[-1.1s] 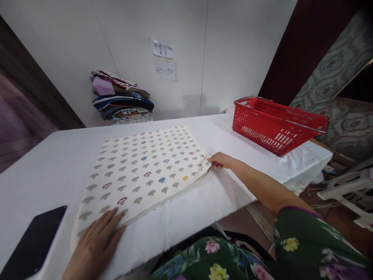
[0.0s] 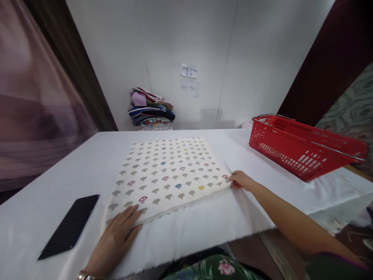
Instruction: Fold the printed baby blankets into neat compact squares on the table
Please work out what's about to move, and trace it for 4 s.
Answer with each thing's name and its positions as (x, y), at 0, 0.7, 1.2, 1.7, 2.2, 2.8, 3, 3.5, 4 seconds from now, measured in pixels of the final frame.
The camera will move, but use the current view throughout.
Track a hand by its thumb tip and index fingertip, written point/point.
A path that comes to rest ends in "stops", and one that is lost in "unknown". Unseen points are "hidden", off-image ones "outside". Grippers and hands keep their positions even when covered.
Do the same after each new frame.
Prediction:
cream mushroom-print baby blanket: (169, 170) (171, 169) (175, 172) (175, 172) (174, 172) (176, 179) (176, 179) (174, 180) (173, 174)
left hand: (140, 229)/(142, 211) (105, 240)/(125, 221) (110, 245)/(128, 227) (140, 210)/(138, 193) (151, 166)/(147, 160) (148, 149)/(141, 147) (149, 148)/(141, 146) (148, 149)/(141, 147) (147, 167)/(144, 160)
right hand: (226, 178)/(229, 178) (231, 176)/(230, 172) (235, 182)/(231, 182) (215, 184)/(213, 174) (191, 161)/(192, 154) (184, 145)/(187, 142) (178, 146)/(180, 142) (194, 144)/(197, 140) (200, 158)/(202, 152)

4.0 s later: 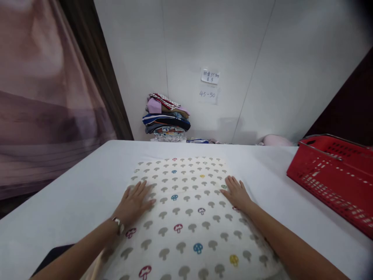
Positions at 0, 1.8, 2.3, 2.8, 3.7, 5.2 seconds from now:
cream mushroom-print baby blanket: (184, 210) (182, 213) (183, 211) (183, 211) (186, 213) (189, 230)
right hand: (221, 190)/(223, 179) (223, 158)/(221, 157) (223, 157)/(224, 158) (223, 158)/(223, 155) (221, 205)/(221, 191) outside/(227, 277)

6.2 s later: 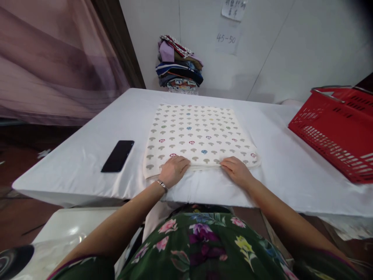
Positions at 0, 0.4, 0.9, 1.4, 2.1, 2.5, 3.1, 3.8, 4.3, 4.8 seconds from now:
left hand: (189, 165)/(190, 164) (186, 166)/(192, 168) (193, 166)/(194, 167) (202, 169)/(203, 170) (210, 166)/(211, 167) (209, 171)/(210, 169) (208, 168)/(208, 169) (197, 166)/(198, 166) (152, 176)/(157, 172) (151, 175)/(154, 174)
right hand: (223, 167)/(219, 165) (224, 164)/(220, 164) (227, 165)/(219, 165) (226, 164)/(220, 166) (220, 169)/(217, 165) (222, 168)/(219, 169) (224, 168)/(220, 168) (213, 167)/(208, 165) (212, 169)/(208, 165) (211, 171)/(207, 166)

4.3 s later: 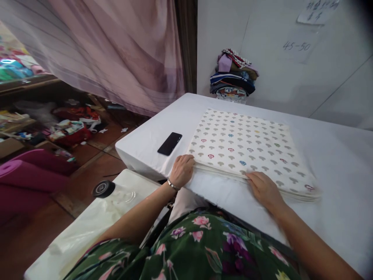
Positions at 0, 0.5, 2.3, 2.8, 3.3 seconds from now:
cream mushroom-print baby blanket: (245, 145) (244, 146) (238, 141) (233, 139) (235, 138)
left hand: (192, 166)/(196, 164) (192, 165)/(193, 165) (186, 164)/(187, 162) unknown
right hand: (249, 181)/(245, 176) (248, 182)/(244, 176) (247, 179)/(241, 174) (296, 196)/(293, 183) (303, 176)/(306, 185)

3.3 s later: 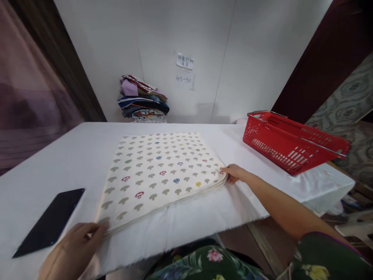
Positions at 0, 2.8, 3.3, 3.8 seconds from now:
left hand: (106, 222)/(103, 232) (104, 219)/(107, 218) (85, 247)/(109, 225) (91, 245)/(103, 228)
right hand: (220, 170)/(224, 174) (227, 176)/(225, 177) unknown

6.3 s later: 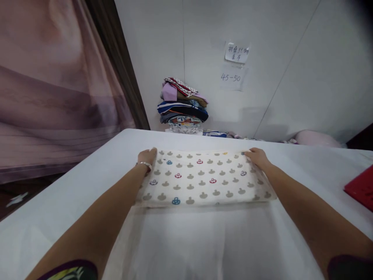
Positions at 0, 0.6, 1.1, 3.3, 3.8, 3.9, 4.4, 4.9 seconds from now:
cream mushroom-print baby blanket: (203, 178) (202, 179) (201, 179) (201, 175) (220, 199) (226, 207) (256, 262) (266, 267)
right hand: (245, 153)/(246, 155) (242, 154)/(243, 153) (242, 154)/(242, 153) (259, 179)/(262, 180) unknown

